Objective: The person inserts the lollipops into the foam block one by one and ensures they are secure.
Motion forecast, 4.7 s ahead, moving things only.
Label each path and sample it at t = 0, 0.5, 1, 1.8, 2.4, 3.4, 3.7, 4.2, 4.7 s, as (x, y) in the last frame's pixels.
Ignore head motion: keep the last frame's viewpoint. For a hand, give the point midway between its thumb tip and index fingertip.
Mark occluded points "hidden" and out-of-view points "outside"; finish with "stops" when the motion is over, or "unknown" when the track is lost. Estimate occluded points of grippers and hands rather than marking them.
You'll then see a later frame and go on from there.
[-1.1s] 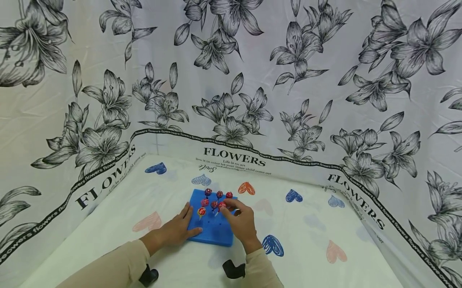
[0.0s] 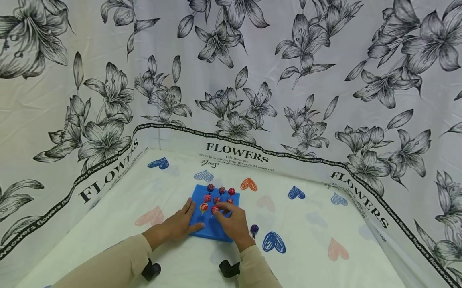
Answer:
purple lollipop: (254, 230) (254, 230) (254, 230) (254, 230) (254, 230) (252, 226) (254, 219) (254, 208) (245, 196)
right hand: (209, 209) (208, 210) (221, 203) (257, 203) (254, 219) (248, 223) (249, 217) (249, 208) (242, 195)

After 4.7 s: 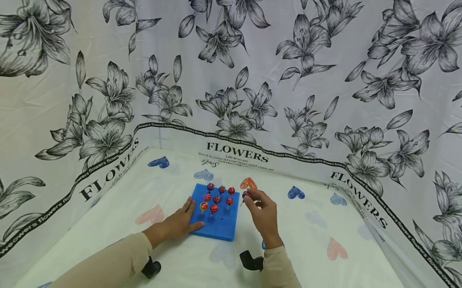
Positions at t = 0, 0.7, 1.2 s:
purple lollipop: (245, 195) (229, 203) (225, 209)
right hand: (242, 194) (224, 203) (219, 207)

